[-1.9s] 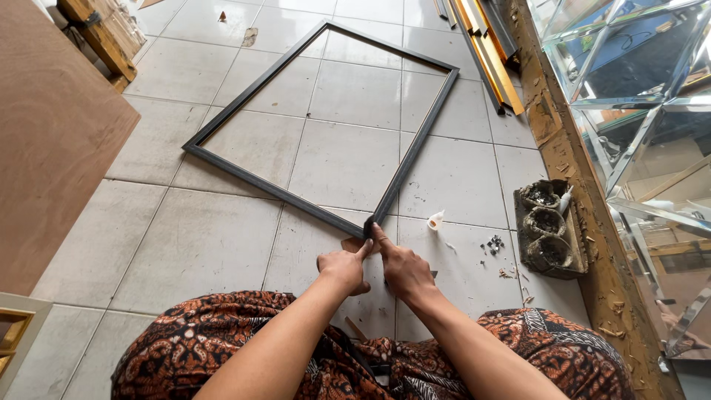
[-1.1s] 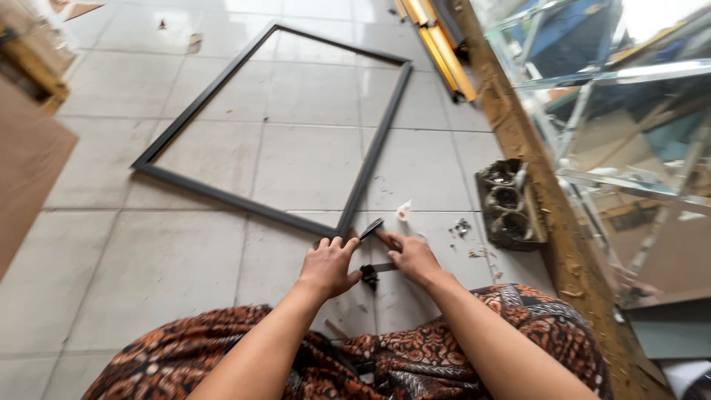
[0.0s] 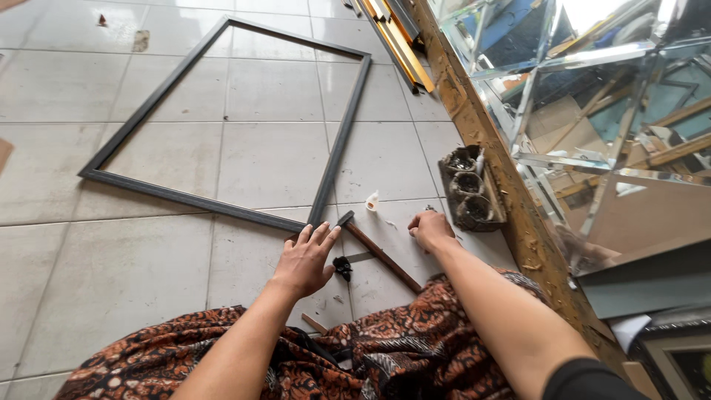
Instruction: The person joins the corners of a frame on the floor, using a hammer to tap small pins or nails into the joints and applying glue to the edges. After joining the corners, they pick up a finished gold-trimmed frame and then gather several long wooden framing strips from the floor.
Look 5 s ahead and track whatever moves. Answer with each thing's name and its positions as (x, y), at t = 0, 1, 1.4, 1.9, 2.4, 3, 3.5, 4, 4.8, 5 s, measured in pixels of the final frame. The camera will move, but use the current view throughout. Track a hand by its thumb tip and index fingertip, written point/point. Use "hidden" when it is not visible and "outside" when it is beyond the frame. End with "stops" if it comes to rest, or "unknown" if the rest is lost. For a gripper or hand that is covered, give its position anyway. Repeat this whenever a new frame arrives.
black rectangular picture frame: (249, 120) (249, 120) (249, 120) (249, 120) (249, 120) (249, 120) (249, 120) (249, 120) (229, 127) (226, 136)
hammer with wooden handle: (379, 253) hidden hidden (361, 237) (348, 243) (338, 237) (339, 235) (341, 240) (378, 243) (378, 244)
left hand: (330, 268)/(334, 227) (312, 269)/(298, 227) (311, 268)/(298, 227) (312, 268)/(298, 228) (313, 267)/(294, 229) (315, 267)/(295, 229) (315, 268)/(296, 229) (317, 267)/(296, 229) (285, 235)/(261, 225) (273, 249)/(259, 221)
right hand: (411, 231)/(406, 227) (313, 218)/(299, 208) (313, 223)/(302, 200) (342, 242)/(359, 228) (336, 235)/(321, 214) (331, 236)/(319, 209) (326, 234)/(315, 205) (329, 234)/(317, 209) (356, 238)/(357, 220) (342, 237)/(339, 220)

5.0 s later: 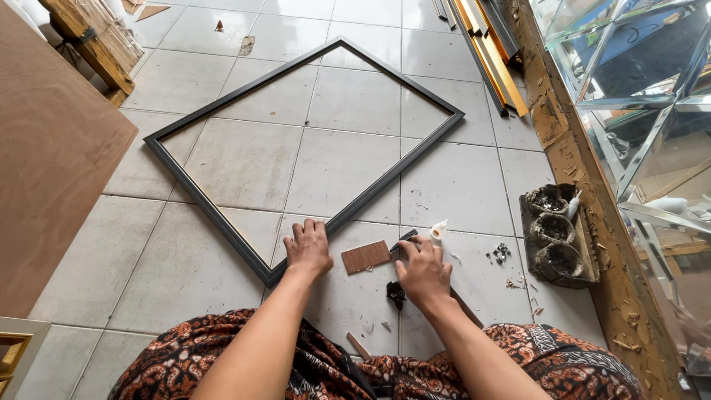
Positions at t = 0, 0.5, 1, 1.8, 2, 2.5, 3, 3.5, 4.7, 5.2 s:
black rectangular picture frame: (306, 143) (316, 140) (304, 124) (314, 123) (326, 116) (330, 119) stops
hammer with wooden handle: (438, 276) (435, 275) (420, 277) hidden hidden hidden hidden (441, 282) stops
small flat brown wood piece: (366, 257) (366, 257) (366, 257) (378, 257) (375, 254) (373, 245) (381, 247) stops
left hand: (330, 258)/(321, 228) (277, 226)/(269, 199) (321, 198)/(331, 195) (340, 222)/(361, 218) (344, 223)/(353, 214) (354, 233)/(359, 222) (364, 270)/(372, 242) (390, 274)/(379, 239) (375, 264)/(368, 248) (372, 274)/(373, 238)
right hand: (401, 261)/(400, 242) (394, 250)/(397, 230) (408, 261)/(392, 241) (399, 265)/(390, 261) (393, 256)/(391, 250) (390, 251)/(392, 251) (396, 252)/(394, 247) (431, 246)/(447, 240) (434, 256)/(434, 244) (384, 229)/(381, 221)

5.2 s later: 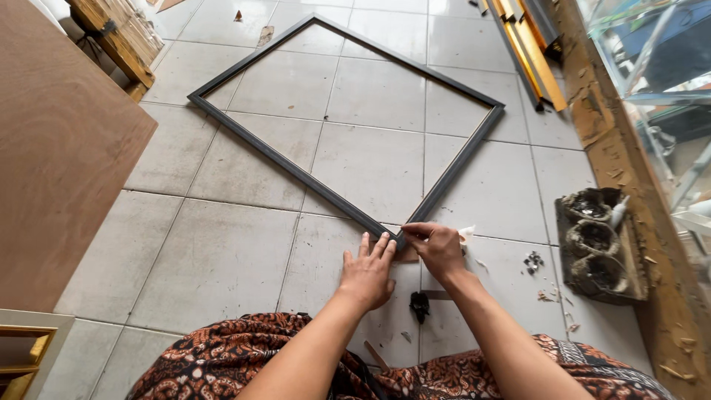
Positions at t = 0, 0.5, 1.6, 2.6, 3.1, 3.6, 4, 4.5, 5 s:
hammer with wooden handle: (464, 290) (464, 290) (464, 290) (464, 290) (472, 292) (435, 258) (431, 270) (441, 249) (431, 268)
left hand: (391, 284)/(393, 245) (397, 290)/(397, 251) (399, 295)/(397, 248) (398, 295)/(397, 250) (395, 292)/(398, 249) (406, 294)/(401, 248) stops
right hand: (405, 235)/(402, 226) (403, 240)/(400, 232) (406, 237)/(401, 231) (403, 240)/(400, 231) (442, 282)/(467, 264) (413, 253)/(410, 214) (419, 261)/(407, 235) (431, 249)/(428, 216) (421, 260)/(409, 235)

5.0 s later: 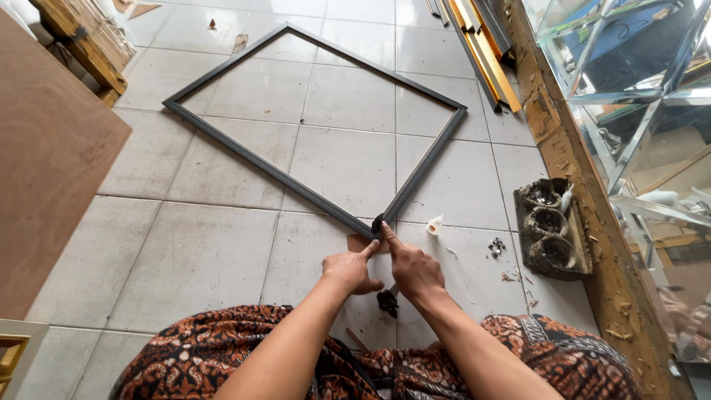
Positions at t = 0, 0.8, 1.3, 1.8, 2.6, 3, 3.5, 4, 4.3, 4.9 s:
hammer with wooden handle: (405, 258) (437, 283) (437, 283) (437, 283) (437, 283) (437, 283) (437, 283) (437, 283) (437, 283) (427, 245)
left hand: (384, 283)/(374, 244) (402, 282)/(415, 246) (397, 280)/(410, 242) (375, 276)/(368, 235) (378, 279)/(368, 235) (378, 279)/(368, 234) (376, 279)/(368, 235) (376, 280)/(369, 235) (376, 278)/(369, 235) (371, 268)/(367, 234)
right hand: (395, 249)/(383, 226) (503, 248)/(497, 244) (493, 251)/(492, 250) (417, 222)/(419, 223) (378, 231)/(370, 225) (387, 238)/(378, 227) (382, 233)/(373, 212) (382, 234)/(376, 208) (388, 231)/(391, 218) (396, 228)/(407, 222)

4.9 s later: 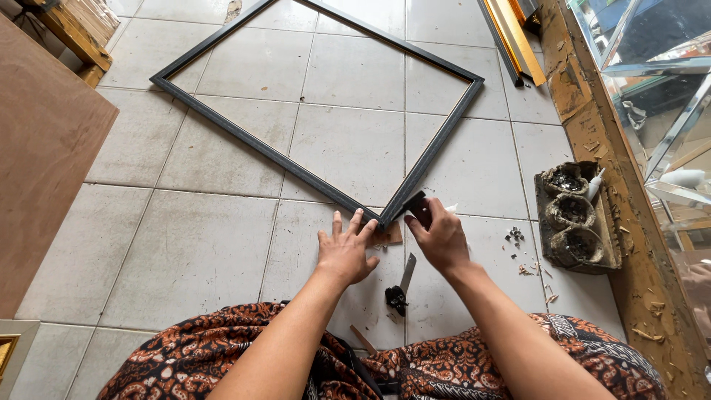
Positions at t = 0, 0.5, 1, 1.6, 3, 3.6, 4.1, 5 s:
black rectangular picture frame: (325, 94) (325, 94) (325, 94) (325, 94) (325, 94) (314, 106) (313, 101) (294, 110)
hammer with wooden handle: (438, 234) (427, 242) (423, 252) (434, 252) (431, 249) (477, 272) (473, 268) (473, 268)
small flat brown wood piece: (383, 234) (383, 234) (383, 234) (383, 234) (383, 234) (383, 234) (383, 234) (364, 248)
left hand: (377, 261)/(373, 223) (375, 263)/(373, 224) (371, 257)/(374, 223) (371, 259)/(372, 225) (374, 259)/(373, 223) (348, 247)/(351, 222) (265, 222)/(259, 198) (325, 223)/(347, 211)
right hand: (405, 218)/(416, 211) (403, 231)/(403, 217) (397, 231)/(392, 214) (397, 229)/(391, 212) (400, 227)/(401, 223) (434, 268)/(443, 253) (382, 238)/(382, 220) (376, 271)/(365, 260)

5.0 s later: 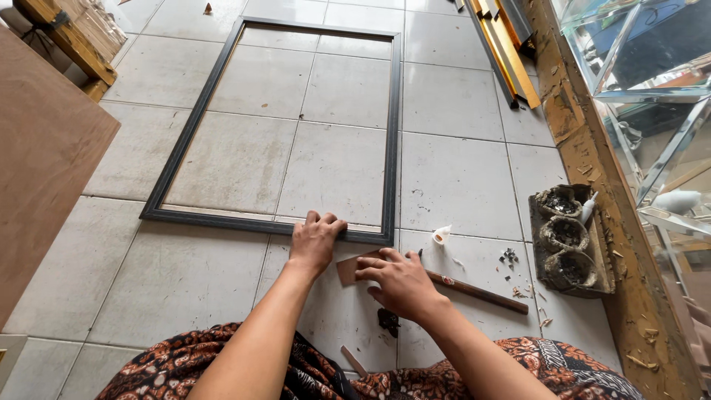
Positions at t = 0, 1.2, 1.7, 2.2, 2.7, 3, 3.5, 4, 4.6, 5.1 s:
black rectangular picture frame: (294, 129) (324, 121) stops
hammer with wooden handle: (464, 288) (464, 288) (464, 288) (464, 288) (464, 288) (464, 288) (464, 288) (464, 288) (415, 264) (409, 287)
left hand: (322, 240)/(344, 229) (337, 248)/(357, 242) (351, 261)/(361, 251) (361, 278)/(364, 254) (364, 279)/(361, 256) (365, 280)/(360, 257) stops
right hand: (371, 291)/(360, 279) (383, 272)/(379, 273) (383, 266)/(381, 262) (378, 250)/(372, 235) (373, 252)/(375, 250) (378, 248)/(376, 247) (375, 254)/(371, 249) (382, 247)/(381, 242) (401, 254)/(405, 237) (396, 274)/(384, 249)

